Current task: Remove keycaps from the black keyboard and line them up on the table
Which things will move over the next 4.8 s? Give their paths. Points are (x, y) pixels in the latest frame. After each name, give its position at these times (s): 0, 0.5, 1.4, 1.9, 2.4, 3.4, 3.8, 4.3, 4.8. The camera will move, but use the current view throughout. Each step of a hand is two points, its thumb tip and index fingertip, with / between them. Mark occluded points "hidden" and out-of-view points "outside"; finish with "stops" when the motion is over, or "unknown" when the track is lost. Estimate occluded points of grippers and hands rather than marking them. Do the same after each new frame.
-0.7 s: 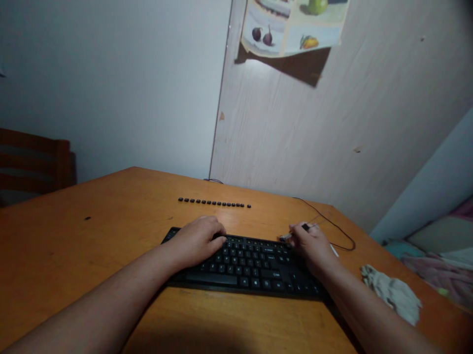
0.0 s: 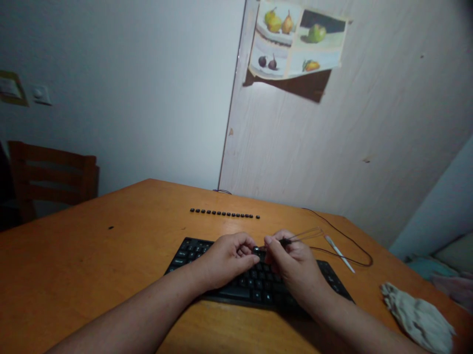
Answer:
wire keycap puller with black handle: (285, 242) (279, 244) hidden hidden hidden hidden hidden (319, 238) (315, 243)
black keycap: (256, 251) (252, 247) (267, 219) (264, 218) stops
left hand: (260, 260)/(257, 256) (256, 255)/(252, 253) (241, 238)/(242, 241) (238, 244)/(237, 246) stops
right hand: (268, 239)/(271, 253) (267, 242)/(259, 232) (270, 222)/(269, 221) (267, 221)/(266, 221) (266, 220)/(265, 220) (265, 219)/(266, 219) (284, 212)/(283, 217) (305, 237)/(310, 244) (301, 243)/(305, 250)

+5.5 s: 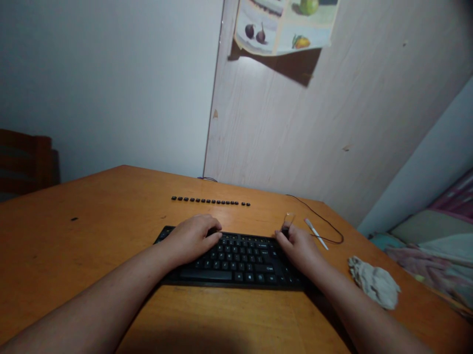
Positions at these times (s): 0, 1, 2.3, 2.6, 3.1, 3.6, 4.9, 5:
wire keycap puller with black handle: (285, 231) (293, 229) (291, 225) (268, 226) (255, 226) (244, 238) hidden hidden
black keycap: hidden hidden (264, 232) (241, 233) (228, 231) (228, 231) (253, 206) (253, 206)
left hand: (222, 235)/(221, 234) (220, 237)/(220, 237) (234, 238)/(238, 231) (241, 244)/(244, 234) (233, 233)/(232, 226) (227, 231)/(229, 223) (200, 214)/(201, 216) (200, 214)/(201, 216)
right hand: (278, 234)/(280, 239) (285, 230)/(284, 238) (277, 222)/(280, 236) (253, 225)/(255, 239) (242, 227)/(235, 218) (233, 237)/(231, 233) (255, 207)/(255, 207) (255, 207)/(254, 207)

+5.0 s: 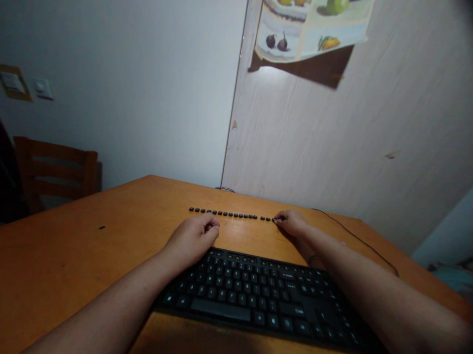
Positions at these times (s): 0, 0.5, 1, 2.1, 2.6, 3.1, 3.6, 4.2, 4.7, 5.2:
wire keycap puller with black handle: hidden hidden hidden (280, 240) (202, 234) (187, 235) (179, 238) (187, 237) (194, 231) (186, 232)
left hand: (216, 230)/(217, 232) (215, 228)/(217, 231) (205, 217)/(204, 220) (165, 208)/(171, 214) (176, 207)/(195, 222) (177, 206)/(196, 223) (180, 206)/(202, 223) stops
right hand: (276, 222)/(275, 221) (275, 222)/(275, 220) (300, 211)/(297, 216) (261, 236)/(266, 243) (184, 240)/(191, 239) (170, 247)/(170, 244) (162, 251)/(158, 249) (166, 249)/(167, 247) (171, 237)/(173, 231) (173, 238)/(171, 235)

